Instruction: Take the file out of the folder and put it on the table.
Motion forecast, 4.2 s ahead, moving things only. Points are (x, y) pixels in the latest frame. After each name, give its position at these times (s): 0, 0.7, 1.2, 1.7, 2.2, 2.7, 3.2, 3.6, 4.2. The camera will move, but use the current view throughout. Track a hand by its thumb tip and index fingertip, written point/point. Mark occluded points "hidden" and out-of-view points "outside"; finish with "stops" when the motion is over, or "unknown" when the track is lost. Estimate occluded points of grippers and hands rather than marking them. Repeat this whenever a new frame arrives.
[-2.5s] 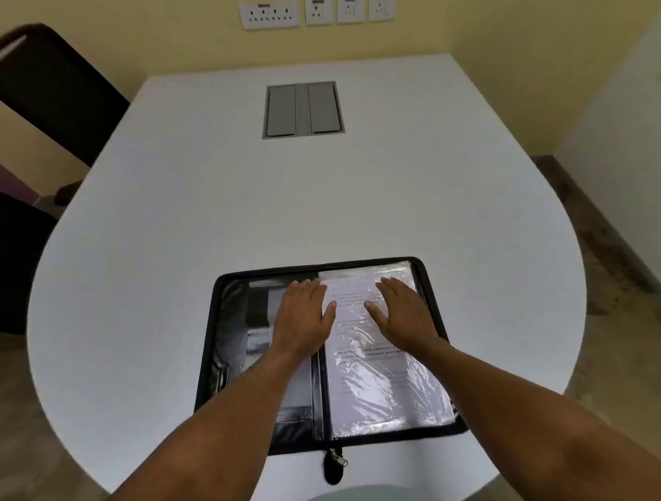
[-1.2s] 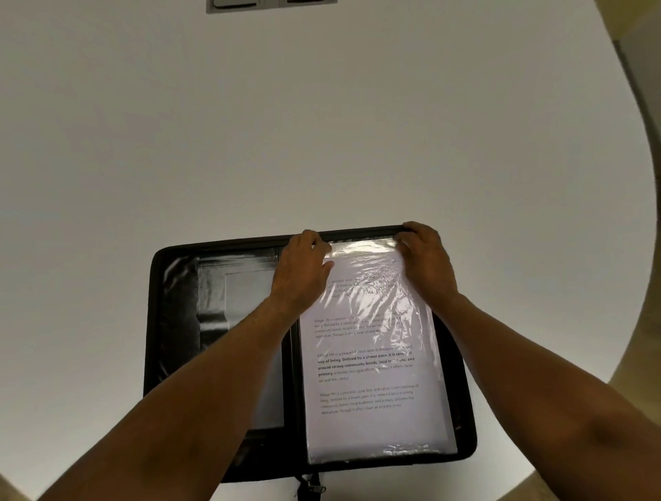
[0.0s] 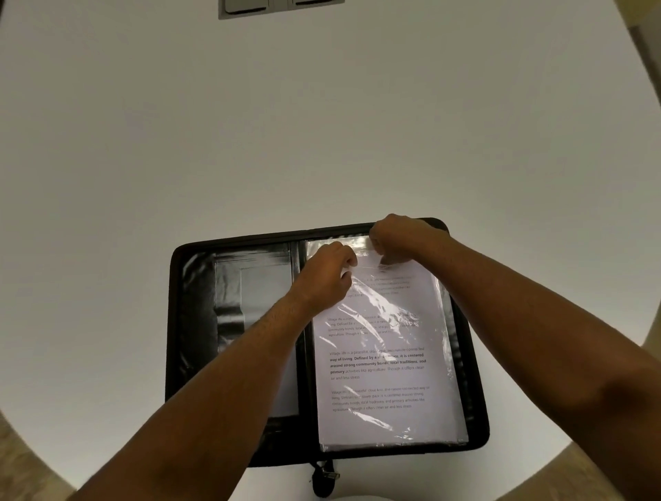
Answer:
printed paper sheet: (384, 351) (375, 294) (432, 264) (481, 237) (524, 214) (556, 215) (551, 212) stops
clear plastic sleeve: (384, 344) (387, 343) (386, 344) (385, 345) (384, 345) (391, 342) (398, 346) (290, 339) (238, 373)
left hand: (348, 272)/(353, 263) (363, 268)/(360, 252) unknown
right hand: (379, 261)/(381, 250) (365, 207)/(368, 201) unknown

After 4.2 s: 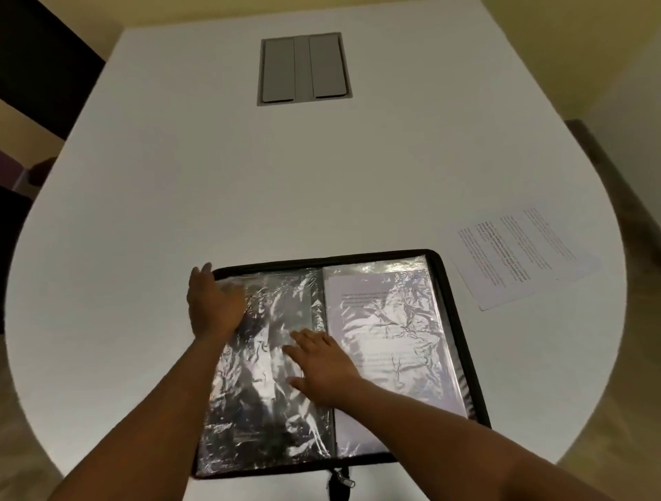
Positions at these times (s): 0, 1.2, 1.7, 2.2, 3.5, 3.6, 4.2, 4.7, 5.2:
printed paper sheet: (393, 356) (393, 356) (396, 360) (400, 360) (392, 316) (380, 271) (458, 253) (514, 240) (521, 252)
clear plastic sleeve: (266, 372) (268, 333) stops
clear plastic sleeve: (393, 351) (399, 354) (397, 356) (401, 356) (400, 350) (401, 350) (396, 355) (405, 348) (408, 336)
left hand: (236, 285)/(209, 266) (357, 278)/(361, 278) (355, 291)/(360, 284) (358, 288)/(361, 285) (363, 287)/(358, 280) (365, 282)/(361, 275) (397, 290)/(393, 280) (423, 276)/(426, 271) (418, 269)/(428, 265)
right hand: (288, 375)/(285, 340) (398, 296)/(398, 290) (396, 273)/(393, 266) (394, 269)/(390, 263) (379, 231)/(378, 232) (383, 200)/(380, 200) unknown

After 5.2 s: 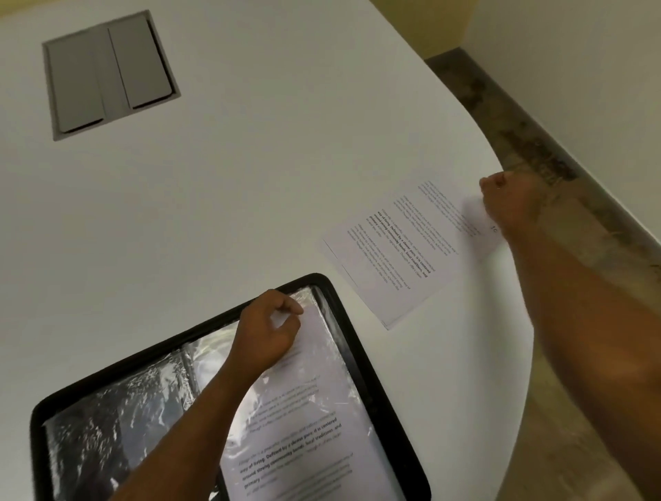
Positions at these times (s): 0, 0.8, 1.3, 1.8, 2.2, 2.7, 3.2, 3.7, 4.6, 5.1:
printed paper sheet: (299, 424) (299, 424) (299, 424) (299, 424) (299, 424) (299, 424) (299, 424) (299, 424) (289, 392) (195, 254)
clear plastic sleeve: (299, 413) outside outside outside outside (124, 490) stops
left hand: (293, 317)/(299, 313) (156, 381)/(111, 349) outside outside outside (225, 369)/(215, 343) (219, 361)/(225, 338) (220, 359)/(222, 345) (233, 362)/(237, 349) (243, 360)/(248, 337)
right hand: (486, 180)/(483, 189) (161, 497)/outside outside outside/(171, 442) (180, 491)/(178, 431) (280, 346)/(293, 301) (291, 339)/(281, 320) (236, 349)/(257, 341) (250, 288)/(250, 290) (190, 150)/(188, 154)

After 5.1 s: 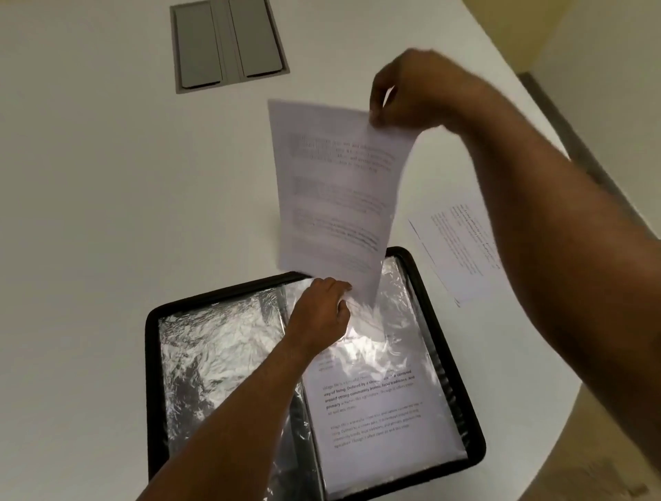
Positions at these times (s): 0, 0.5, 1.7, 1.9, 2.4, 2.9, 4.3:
printed paper sheet: (336, 201) (447, 132) (496, 240) stops
clear plastic sleeve: (377, 377) (376, 373) (389, 372) (383, 383) (315, 445) (237, 427) (228, 377)
left hand: (342, 303)/(347, 285) (355, 306)/(357, 290) (392, 281)/(394, 277) (388, 284)/(389, 280) (284, 336)/(236, 315) (161, 391)/(168, 387) (331, 313)/(332, 289)
right hand: (378, 112)/(374, 116) (547, 86)/(547, 96) (457, 267)/(463, 282) (404, 349)/(413, 348) (265, 405)/(276, 413) (264, 408)/(270, 398) (381, 320)/(372, 289)

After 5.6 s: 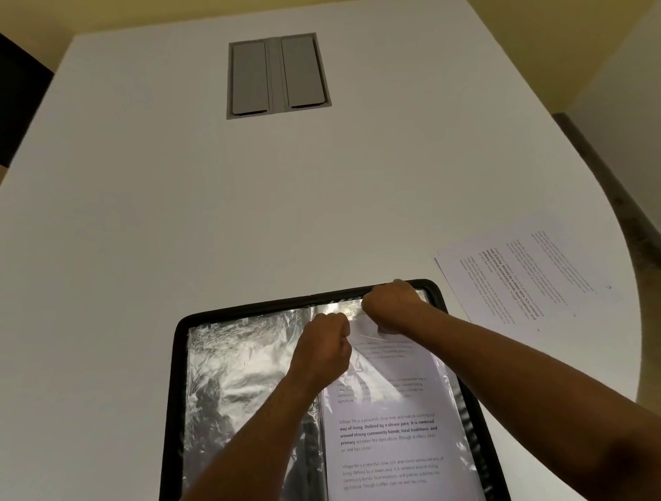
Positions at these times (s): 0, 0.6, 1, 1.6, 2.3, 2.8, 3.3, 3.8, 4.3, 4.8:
printed paper sheet: (395, 418) (376, 334) (380, 210) (508, 212) (522, 279) stops
clear plastic sleeve: (395, 411) (396, 412) (396, 410) (399, 405) (408, 400) (409, 425) (362, 446) (243, 464) (248, 411) (248, 411)
left hand: (341, 337)/(345, 337) (368, 335)/(371, 316) (373, 330)/(373, 318) (378, 323)/(375, 312) (380, 322)/(381, 315) (372, 327)/(380, 328) (332, 360)/(279, 332) (207, 418)/(216, 422) (240, 388)/(227, 366) (337, 346)/(334, 317)
right hand: (380, 320)/(375, 306) (368, 250)/(372, 242) (412, 136)/(418, 133) (580, 178)/(578, 188) (611, 249)/(608, 255) (421, 376)/(429, 353) (326, 400)/(337, 414) (201, 498)/(211, 457) (368, 373)/(367, 348) (397, 342)/(392, 316)

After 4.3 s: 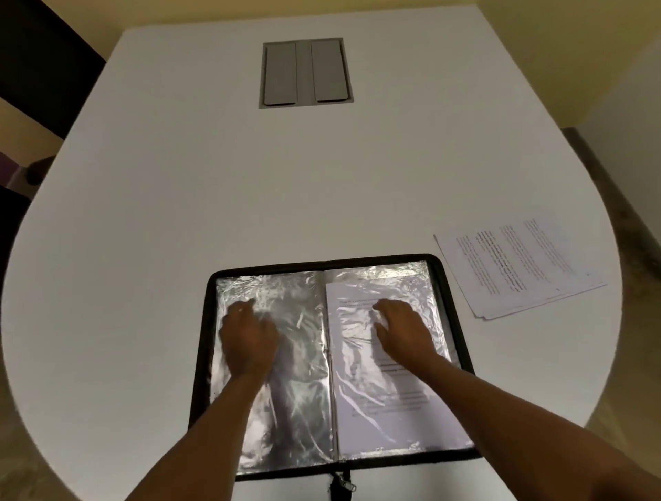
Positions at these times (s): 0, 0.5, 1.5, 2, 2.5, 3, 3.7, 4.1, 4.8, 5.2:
printed paper sheet: (395, 367) (395, 367) (399, 366) (389, 321) (443, 152) (506, 256) (514, 259) stops
clear plastic sleeve: (395, 359) (395, 359) (399, 353) (400, 352) (398, 351) (407, 347) (422, 360) (315, 384) (263, 383) (265, 378)
left hand: (265, 326)/(255, 308) (348, 303)/(347, 279) (346, 292)/(351, 289) (361, 287)/(366, 279) (380, 293)/(384, 288) (410, 292)/(413, 284) (398, 270)/(409, 268) (276, 250)/(275, 248) (215, 367)/(224, 359) (303, 326)/(298, 307)
right hand: (375, 323)/(375, 305) (401, 304)/(398, 282) (390, 284)/(385, 278) (390, 238)/(389, 240) (517, 122)/(524, 124) (573, 230)/(579, 237) (420, 324)/(424, 315) (329, 360)/(334, 371) (235, 423)/(245, 409) (363, 339)/(365, 312)

